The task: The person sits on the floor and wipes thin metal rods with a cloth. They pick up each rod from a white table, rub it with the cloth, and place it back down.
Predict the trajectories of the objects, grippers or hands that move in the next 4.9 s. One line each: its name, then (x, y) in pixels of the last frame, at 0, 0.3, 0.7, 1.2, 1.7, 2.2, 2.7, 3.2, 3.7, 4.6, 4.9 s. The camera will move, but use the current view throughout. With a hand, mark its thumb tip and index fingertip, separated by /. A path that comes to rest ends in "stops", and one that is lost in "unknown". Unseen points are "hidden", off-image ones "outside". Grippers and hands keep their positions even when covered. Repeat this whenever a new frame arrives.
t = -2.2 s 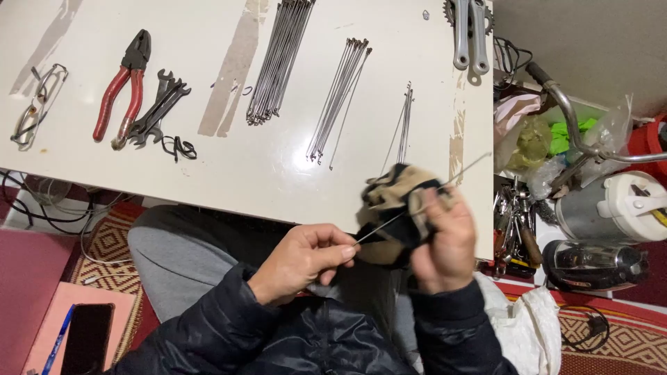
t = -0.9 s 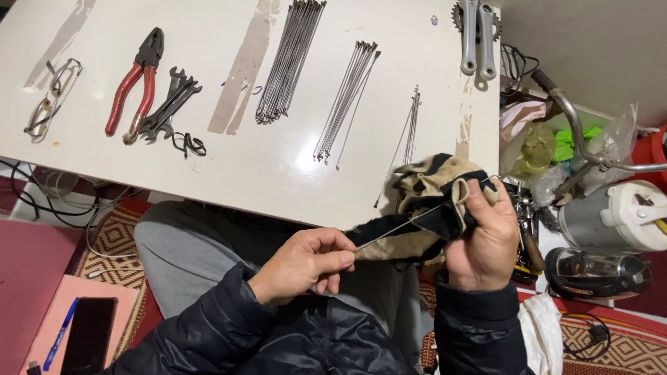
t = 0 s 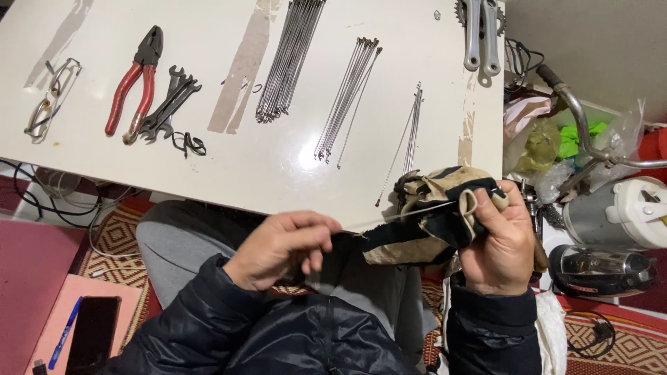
black and beige striped cloth: (436, 214) (430, 220) (421, 215) (457, 218) (458, 217) (461, 217) (459, 217) (459, 216) (460, 216) (484, 209) (474, 214)
thin metal spoke: (401, 217) (334, 187) (295, 146) (347, 111) (351, 91) hidden hidden hidden hidden hidden hidden
left hand: (326, 230)/(337, 228) (295, 187)/(310, 175) (340, 161)/(362, 175) (352, 132)/(352, 141) (348, 104)/(347, 100) (349, 106)/(347, 94) (396, 175)/(383, 173) (390, 171)/(378, 178) (386, 178)/(380, 178) (376, 184)/(377, 186) (378, 189)/(378, 188)
right hand: (482, 187)/(489, 189) (459, 201)/(466, 206) (433, 223)/(441, 211) (476, 200)/(487, 198) (480, 202)/(493, 200) (481, 202)/(493, 200) (478, 204)/(491, 202) (480, 202)/(493, 201) (481, 205)/(496, 201) (514, 225)/(523, 189) (498, 222)/(509, 196)

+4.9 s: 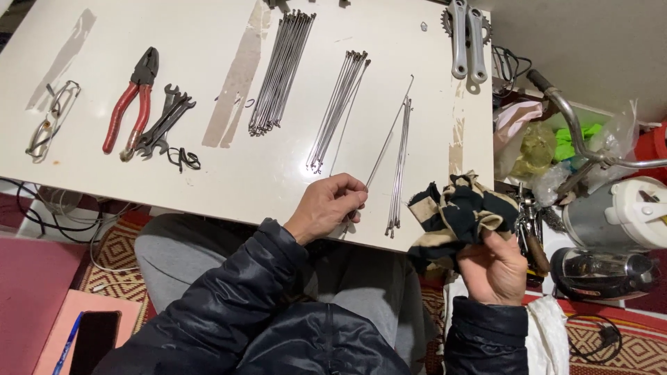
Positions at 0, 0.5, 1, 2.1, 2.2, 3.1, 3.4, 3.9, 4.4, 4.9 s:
black and beige striped cloth: (461, 219) (454, 221) (437, 229) (429, 239) (434, 235) (445, 232) (455, 232) (416, 244) (451, 230) (438, 235)
thin metal spoke: (381, 154) (407, 156) (446, 233) (444, 236) (471, 214) (463, 224) (452, 243) (449, 215) (448, 235) (452, 230)
left hand: (365, 196)/(365, 196) (377, 207)/(378, 202) (415, 265)/(418, 264) (401, 266)/(404, 269) (395, 268)/(398, 276) (393, 266)/(395, 266) (377, 289)/(378, 295) (388, 272)/(397, 275) (376, 285)/(379, 288) (389, 276)/(390, 277)
right hand: (484, 226)/(493, 200) (467, 222)/(469, 204) (446, 232)/(447, 209) (439, 236)/(445, 215) (449, 232)/(448, 211) (462, 229)/(469, 210) (492, 218)/(486, 201) (421, 242)/(428, 218) (483, 217)/(499, 202) (448, 229)/(452, 197)

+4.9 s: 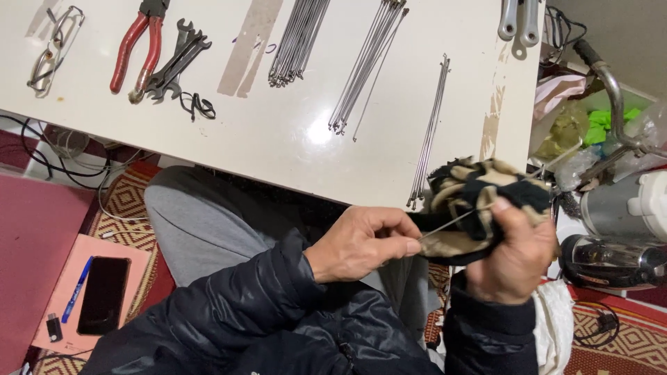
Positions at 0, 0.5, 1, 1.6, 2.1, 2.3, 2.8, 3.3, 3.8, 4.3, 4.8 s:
black and beige striped cloth: (479, 208) (485, 207) (487, 205) (462, 208) (498, 200) (495, 202) (455, 210) (486, 201) (489, 197) (453, 211) (487, 208)
thin metal spoke: (490, 204) (491, 205) (495, 202) (491, 182) (487, 210) (488, 209) (485, 182) (477, 205) (485, 199) (482, 183) (478, 208)
left hand: (419, 247)/(419, 248) (414, 250)/(416, 254) (416, 248)/(424, 245) (423, 235)/(424, 228) (401, 254)/(403, 260) (401, 249)/(404, 252) (409, 231)/(421, 238) (397, 243)/(399, 247) (399, 244)/(404, 240) (406, 234)/(408, 227) (401, 252)/(407, 250)
right hand: (493, 203)/(500, 168) (509, 199)/(520, 169) (508, 187)/(526, 168) (461, 193)/(476, 176) (544, 187)/(556, 183) (536, 191)/(552, 168) (460, 205)/(471, 169) (521, 193)/(528, 162) (514, 176)/(527, 152) (451, 199)/(464, 178) (512, 192)/(519, 170)

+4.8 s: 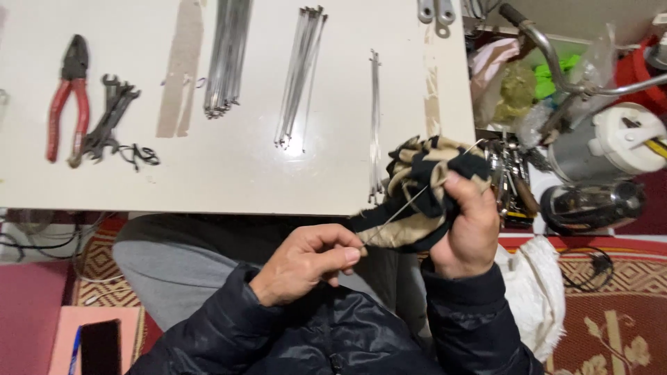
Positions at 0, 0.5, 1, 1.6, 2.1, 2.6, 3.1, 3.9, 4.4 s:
black and beige striped cloth: (427, 193) (378, 210) (367, 207) (359, 207) (348, 229) (347, 240) (342, 231) (418, 196) (401, 208)
thin metal spoke: (419, 195) (381, 207) (344, 201) (297, 150) (285, 139) (282, 138) (278, 137) (341, 208) (303, 210)
left hand: (360, 254)/(367, 250) (345, 215)/(345, 205) (341, 200)/(341, 198) (318, 181)/(312, 175) (308, 171)/(305, 168) (303, 172)/(311, 163) (297, 164)/(296, 164) (333, 220)/(341, 215) (311, 206)/(321, 207)
right hand: (445, 172)/(446, 150) (381, 204)/(385, 189) (350, 239)/(346, 213) (338, 241)/(353, 243) (342, 247)/(337, 223) (353, 243)/(343, 205) (335, 255)/(339, 233) (448, 189)/(455, 166) (429, 190)/(427, 183)

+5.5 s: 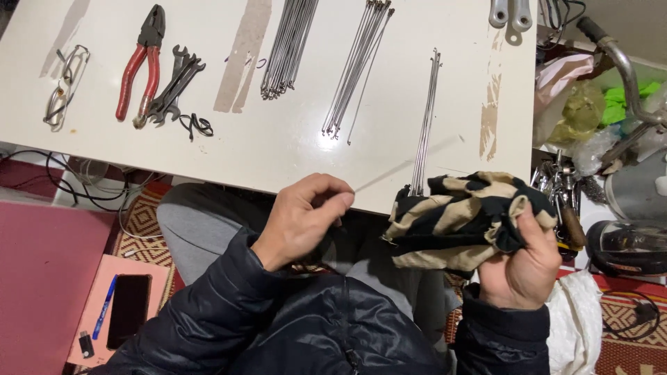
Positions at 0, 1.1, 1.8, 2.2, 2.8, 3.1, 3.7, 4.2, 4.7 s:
black and beige striped cloth: (469, 219) (464, 208) (460, 208) (457, 209) (460, 206) (460, 205) (458, 206) (457, 207) (512, 217)
thin metal spoke: (370, 182) (375, 79) (354, 61) hidden hidden hidden hidden hidden hidden
left hand: (350, 198)/(351, 200) (390, 117)/(389, 112) (367, 49)/(380, 39) (374, 46)/(387, 43) (432, 142)/(407, 143) (427, 154)/(404, 163) (410, 146)/(398, 148) (408, 137)/(405, 154) (404, 143)/(407, 148)
right hand: (523, 204)/(515, 185) (508, 196)/(508, 204) (500, 191)/(505, 200) (501, 194)/(505, 201) (506, 193)/(506, 210) (504, 192)/(504, 212) (502, 192)/(504, 211) (506, 190)/(506, 212) (607, 209)/(578, 177)

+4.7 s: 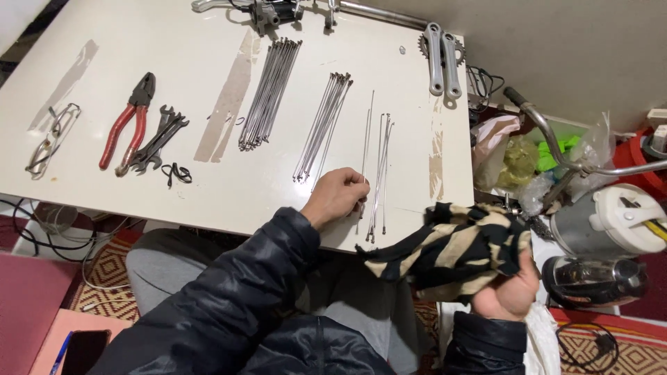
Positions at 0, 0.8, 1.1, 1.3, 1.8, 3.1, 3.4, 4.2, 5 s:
black and beige striped cloth: (459, 250) (429, 229) (408, 215) (414, 212) (404, 218) (447, 216) (426, 216) (429, 218) (406, 230)
thin metal spoke: (365, 164) (391, 185) (383, 169) (397, 166) (430, 165) (447, 218) (444, 205) (450, 198) (435, 200)
left hand: (363, 189)/(366, 192) (382, 220)/(381, 220) (369, 212)/(371, 213) (372, 209)/(377, 209) (391, 214)/(397, 211) (383, 266)/(392, 267) (386, 255)/(390, 251) (388, 243)/(389, 241) (383, 254)/(385, 249)
right hand: (527, 239)/(504, 214) (422, 227)/(431, 218) (425, 188)/(421, 183) (458, 197)/(437, 188) (420, 221)/(415, 197) (495, 180)/(495, 177) (449, 191)/(452, 193) (450, 194)/(454, 199) (422, 208)/(423, 208)

